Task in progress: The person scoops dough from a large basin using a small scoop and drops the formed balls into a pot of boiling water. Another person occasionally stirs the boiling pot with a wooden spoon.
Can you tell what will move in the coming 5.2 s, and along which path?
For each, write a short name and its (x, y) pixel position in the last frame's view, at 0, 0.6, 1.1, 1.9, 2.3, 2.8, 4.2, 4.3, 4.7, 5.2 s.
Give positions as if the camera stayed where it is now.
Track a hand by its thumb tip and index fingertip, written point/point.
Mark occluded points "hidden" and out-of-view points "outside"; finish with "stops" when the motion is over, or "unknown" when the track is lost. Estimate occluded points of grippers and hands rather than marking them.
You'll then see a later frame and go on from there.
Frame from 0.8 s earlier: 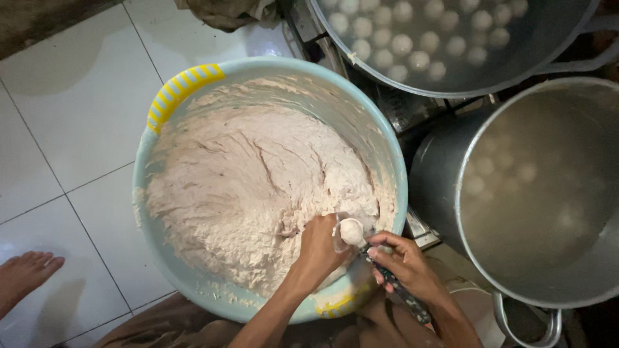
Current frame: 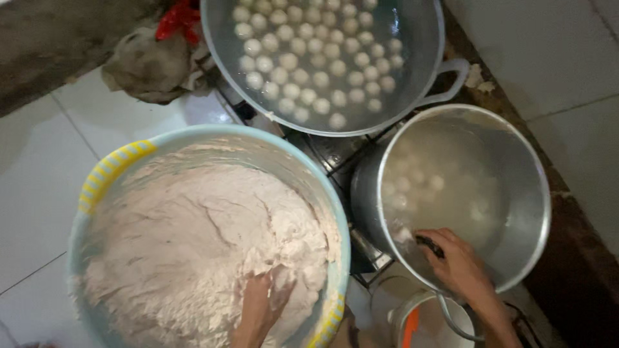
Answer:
metal spoon with black patterned handle: (426, 243) (339, 293) (351, 325) (420, 250) (351, 288) (348, 315) (399, 268) (366, 283) (342, 294) (347, 323)
left hand: (286, 282)/(279, 270) (319, 282)/(316, 275) (313, 301)/(309, 292) (287, 292)/(278, 282) (318, 291)/(304, 268) (319, 291)/(316, 281) (294, 292)/(282, 277) (314, 287)/(299, 272) (321, 289)/(309, 262) (313, 299)/(303, 288)
right hand: (423, 247)/(419, 232) (331, 300)/(332, 279) (337, 311)/(330, 308) (417, 257)/(414, 239) (347, 299)/(351, 276) (338, 302)/(332, 296) (393, 278)/(394, 256) (364, 290)/(368, 267) (337, 301)/(333, 286) (337, 308)/(331, 305)

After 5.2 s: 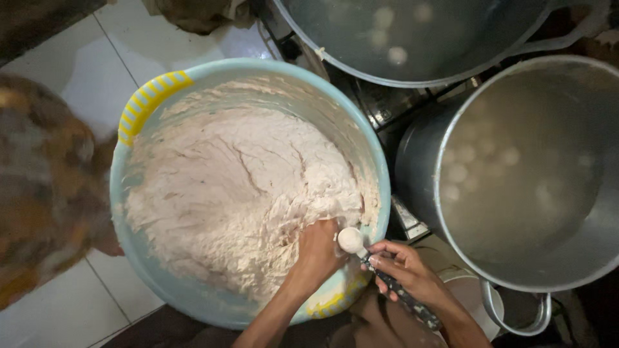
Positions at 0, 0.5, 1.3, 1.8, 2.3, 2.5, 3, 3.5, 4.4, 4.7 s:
metal spoon with black patterned handle: (384, 276) (509, 149) (428, 203) (368, 236) (366, 267) (363, 247) (372, 243) (375, 273) (528, 189) (400, 243)
left hand: (351, 246)/(341, 233) (279, 123)/(268, 122) (323, 219)/(318, 207) (349, 226)/(345, 217) (339, 234)/(328, 225) (338, 232)/(332, 228) (351, 232)/(348, 217) (332, 234)/(322, 224) (308, 237)/(302, 220) (353, 235)/(349, 224)
right hand: (376, 260)/(369, 255) (503, 150)/(503, 138) (425, 210)/(431, 188) (363, 244)/(362, 227) (354, 261)/(349, 248) (358, 255)/(358, 233) (370, 248)/(366, 234) (364, 255)/(355, 252) (514, 193)/(522, 178) (390, 248)/(399, 225)

